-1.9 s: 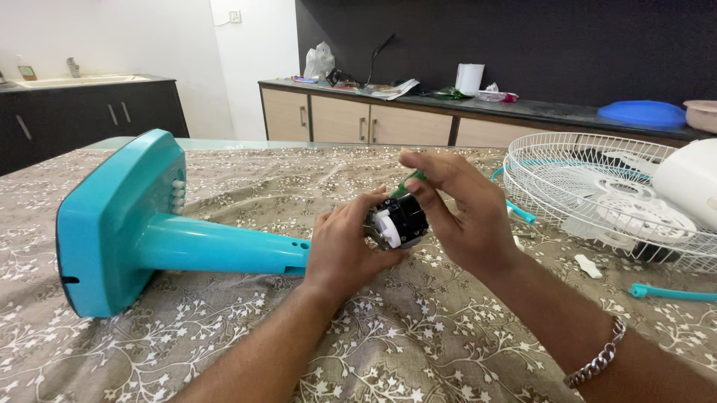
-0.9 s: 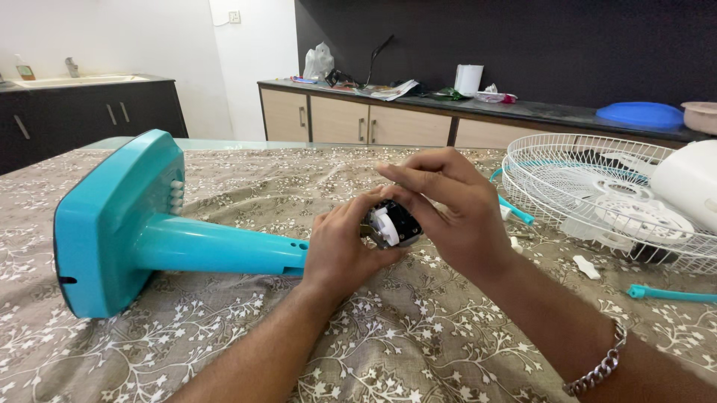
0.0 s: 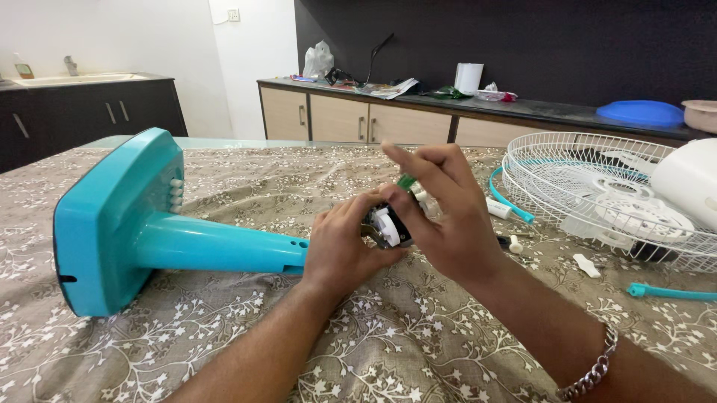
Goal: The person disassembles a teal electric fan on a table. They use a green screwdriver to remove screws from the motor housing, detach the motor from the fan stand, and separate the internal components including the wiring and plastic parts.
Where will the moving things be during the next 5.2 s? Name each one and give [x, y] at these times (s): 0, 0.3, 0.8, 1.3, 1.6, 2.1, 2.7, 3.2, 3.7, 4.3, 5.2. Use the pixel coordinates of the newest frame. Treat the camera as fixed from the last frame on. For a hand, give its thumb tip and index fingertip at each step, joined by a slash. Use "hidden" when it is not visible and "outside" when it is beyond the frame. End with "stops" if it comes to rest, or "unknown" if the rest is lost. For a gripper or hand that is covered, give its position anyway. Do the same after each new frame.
green screwdriver: [404, 182] [405, 185] [406, 188] [450, 137] [464, 149] [425, 171] [417, 183] [419, 184] [413, 185] stops
right hand: [388, 195]/[388, 147] [393, 196]/[386, 160] [405, 182]/[415, 143] [490, 110]/[488, 103] [484, 112]/[492, 102] [437, 153]/[450, 138] [402, 193]/[415, 177] [405, 192]/[421, 176] [393, 192]/[403, 168] [398, 201]/[388, 172] [401, 204]/[400, 174]

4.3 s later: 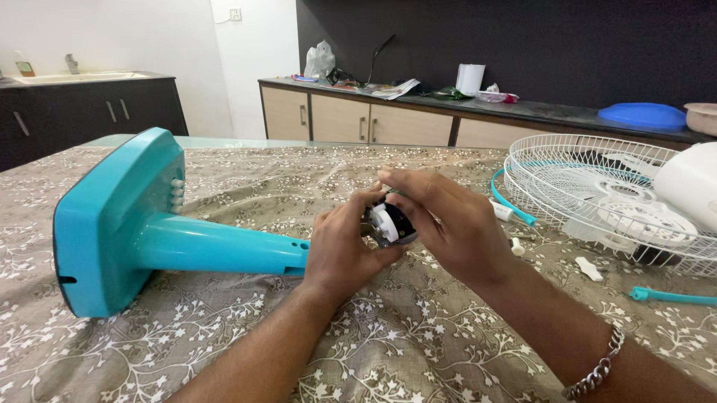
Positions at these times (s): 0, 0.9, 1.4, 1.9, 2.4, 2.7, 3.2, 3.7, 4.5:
green screwdriver: [411, 187] [409, 189] [396, 197] [398, 195] [399, 192] [423, 177] [455, 152] [431, 167] [423, 248]
fan motor with black gearbox: [389, 223] [399, 228] [393, 225] [388, 226] [390, 224] [400, 228] [395, 218] [397, 222] [397, 239]
left hand: [403, 251]/[378, 199] [406, 258]/[389, 202] [403, 257]/[384, 198] [404, 253]/[384, 202] [403, 256]/[381, 193] [404, 263]/[382, 190] [405, 251]/[376, 190] [405, 256]/[380, 195] [399, 275]/[391, 212]
right hand: [397, 201]/[388, 171] [400, 204]/[400, 174] [396, 210]/[388, 181] [395, 206]/[383, 179] [393, 205]/[386, 175] [414, 179]/[432, 135] [468, 139]/[467, 116] [445, 158]/[439, 143] [447, 262]/[446, 260]

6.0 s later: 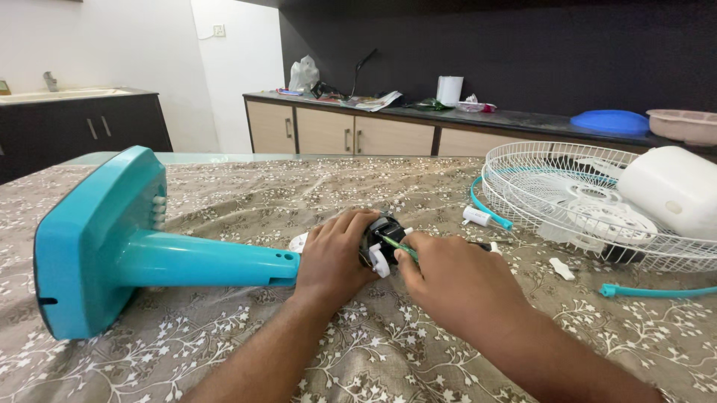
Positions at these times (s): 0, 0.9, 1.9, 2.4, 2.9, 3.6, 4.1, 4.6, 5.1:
right hand: [404, 259]/[415, 258] [406, 249]/[412, 277] [401, 255]/[418, 267] [410, 248]/[417, 266] [410, 267]/[413, 257] [407, 262]/[411, 258] [397, 264]/[409, 271] [401, 255]/[409, 269] [393, 250]/[414, 261]

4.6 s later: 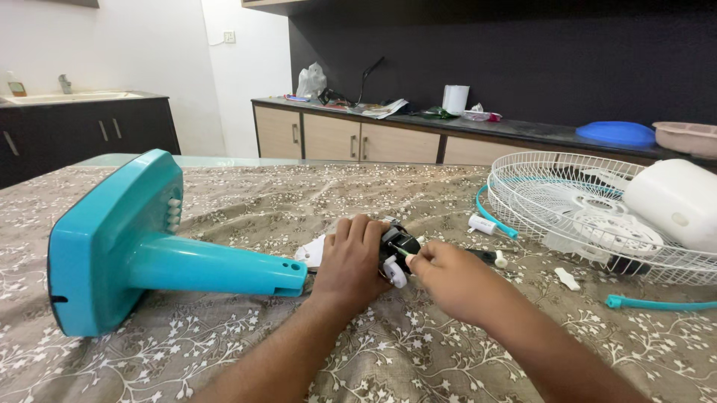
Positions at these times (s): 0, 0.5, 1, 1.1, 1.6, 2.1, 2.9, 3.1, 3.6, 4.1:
green screwdriver: [406, 254] [405, 250] [403, 254] [403, 253] [470, 258] [499, 295] [493, 310] stops
fan motor with black gearbox: [393, 250] [392, 251] [394, 249] [394, 248] [397, 254] [416, 247] [399, 247] [404, 235] [397, 249] [392, 249]
small white plastic gear shaft: [500, 260] [500, 260] [500, 260] [500, 260] [500, 260] [500, 260] [504, 251] [507, 247] [498, 252] [501, 261]
left hand: [391, 278]/[385, 225] [387, 277]/[383, 227] [401, 273]/[382, 225] [390, 278]/[382, 226] [386, 281]/[393, 225] [380, 257]/[420, 221] [369, 258]/[402, 230] [392, 270]/[405, 233] [397, 295]/[392, 248] [363, 276]/[371, 225]
right hand: [412, 261]/[419, 276] [405, 256]/[426, 268] [410, 255]/[402, 280] [414, 256]/[409, 274] [472, 255]/[471, 278] [487, 301]/[498, 282] [489, 259]/[502, 248] [494, 258]/[510, 246] [496, 265]/[513, 262] [487, 238]/[503, 229]

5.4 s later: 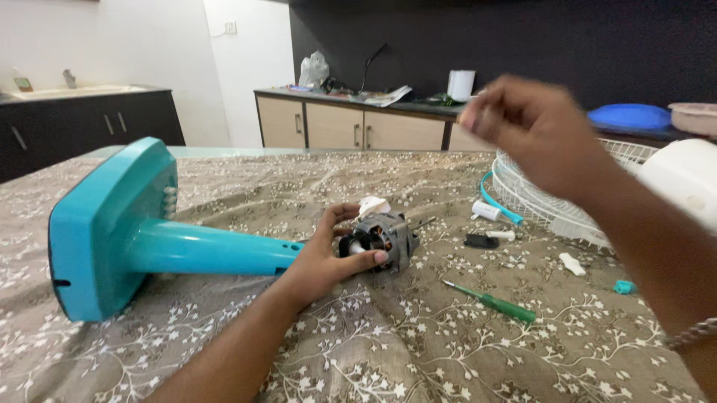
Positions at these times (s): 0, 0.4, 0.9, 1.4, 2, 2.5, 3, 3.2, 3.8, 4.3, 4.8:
fan motor with black gearbox: [380, 241] [368, 233] [366, 257] [366, 257] [366, 257] [362, 259] [362, 258] [363, 258] [361, 260] [377, 254] [385, 242]
black plastic gearbox cover: [481, 241] [474, 228] [442, 207] [375, 241] [364, 256] [365, 274] [369, 267] [371, 270] [366, 264] [357, 260] [360, 246]
left hand: [382, 259]/[354, 210] [379, 255]/[352, 197] [339, 205]/[344, 204] [364, 263]/[362, 220] [356, 267]/[351, 259] [350, 289]/[356, 242] [368, 287]/[360, 244] [371, 295]/[358, 245] [368, 278]/[354, 246] [359, 273]/[349, 243] [365, 256]/[355, 233]
right hand: [474, 131]/[468, 127] [481, 238]/[481, 223] [447, 220]/[442, 209] [393, 243]/[382, 230] [386, 253]/[377, 239] [378, 261]/[372, 250] [382, 262]/[375, 251] [385, 263]/[378, 254] [380, 257]/[381, 242] [413, 226]/[412, 227] [424, 219]/[412, 219]

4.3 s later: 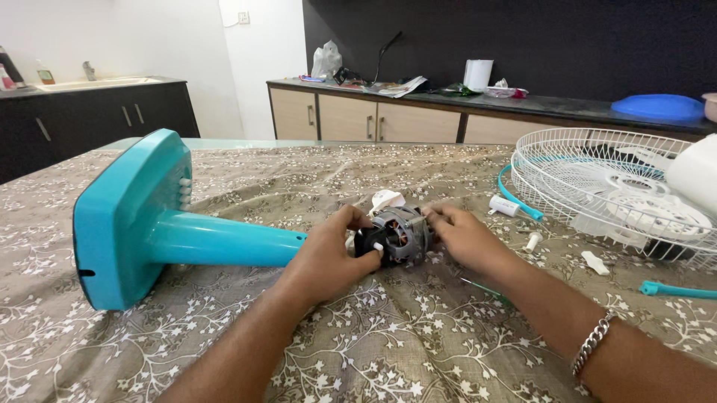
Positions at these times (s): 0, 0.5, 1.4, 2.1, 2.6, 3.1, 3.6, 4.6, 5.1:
fan motor with black gearbox: [395, 236] [404, 224] [409, 230] [414, 229] [412, 229] [411, 224] [404, 227] stops
black plastic gearbox cover: [373, 244] [376, 229] [382, 236] [384, 236] [386, 236] [385, 232] [386, 237] [387, 245] [389, 243]
small metal screw: hidden hidden hidden hidden hidden hidden [417, 252] [395, 265] [392, 265]
left hand: [375, 257]/[365, 227] [381, 241]/[371, 217] [387, 250]/[379, 225] [390, 250]/[381, 222] [391, 250]/[381, 220] [387, 249]/[380, 222] [391, 254]/[381, 230] [388, 249]/[394, 227] [391, 250]/[396, 223]
right hand: [432, 211]/[430, 213] [443, 204]/[431, 204] [531, 269]/[531, 253] [552, 248]/[548, 242] [519, 264]/[521, 257] [523, 249]/[518, 248] [426, 256]/[425, 253] [400, 270]/[398, 264] [399, 271]/[397, 266]

